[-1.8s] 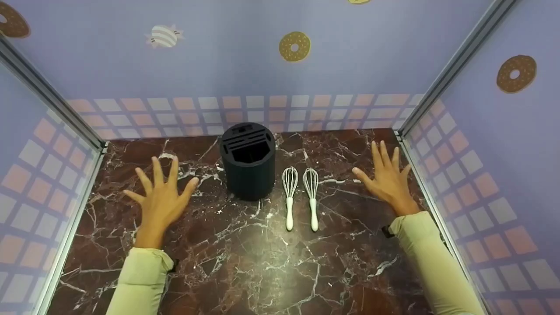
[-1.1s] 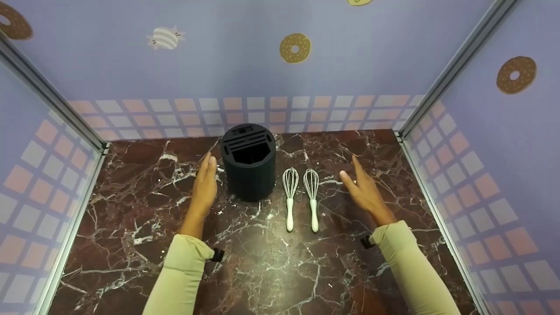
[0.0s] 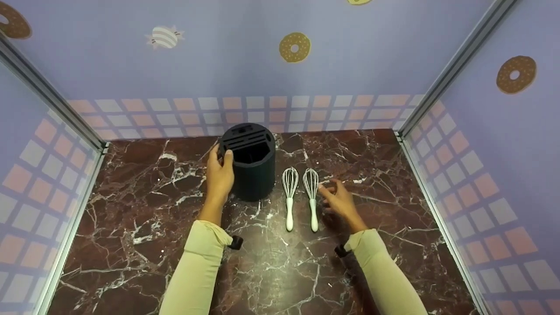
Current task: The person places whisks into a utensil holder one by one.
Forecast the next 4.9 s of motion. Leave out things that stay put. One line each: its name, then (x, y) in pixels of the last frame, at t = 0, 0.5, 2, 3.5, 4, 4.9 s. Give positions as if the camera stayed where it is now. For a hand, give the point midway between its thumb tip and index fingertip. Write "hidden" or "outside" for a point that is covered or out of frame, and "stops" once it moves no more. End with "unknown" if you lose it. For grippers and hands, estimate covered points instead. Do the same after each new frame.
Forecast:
white wire whisk: (312, 200) (312, 200) (312, 200) (296, 174) (287, 157) (269, 130)
right hand: (321, 179) (311, 190) (308, 198) (293, 174) (283, 156) (265, 129)

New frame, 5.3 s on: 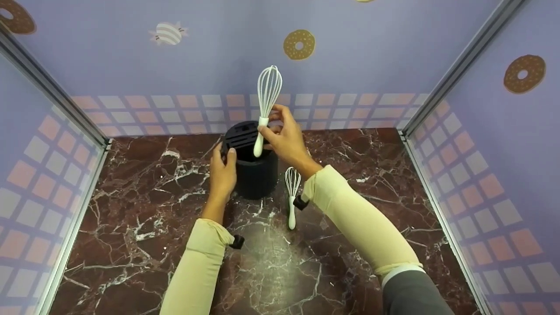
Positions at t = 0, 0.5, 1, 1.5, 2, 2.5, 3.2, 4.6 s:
white wire whisk: (264, 116) (253, 120) (253, 128) (248, 140) (248, 145) (250, 147) (252, 151) (252, 153)
right hand: (260, 115) (251, 119) (250, 128) (248, 133) (247, 135) (245, 140) (245, 144) (308, 163)

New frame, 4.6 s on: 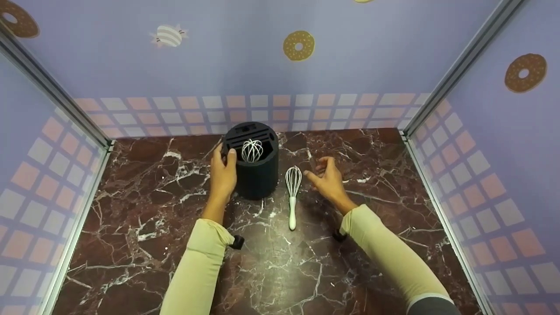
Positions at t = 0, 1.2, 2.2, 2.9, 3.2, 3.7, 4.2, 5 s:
white wire whisk: (292, 198) (293, 198) (298, 191) (296, 171) (293, 159) (287, 142) (283, 123) (273, 129)
right hand: (308, 163) (289, 191) (295, 184) (294, 161) (290, 149) (284, 132) (280, 114) (271, 120)

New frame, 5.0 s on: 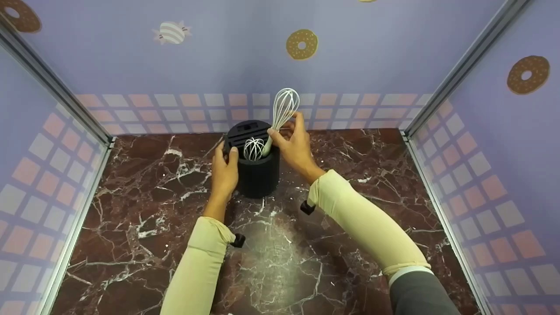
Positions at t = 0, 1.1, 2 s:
white wire whisk: (276, 128) (271, 145) (264, 147)
right hand: (274, 119) (270, 131) (266, 142)

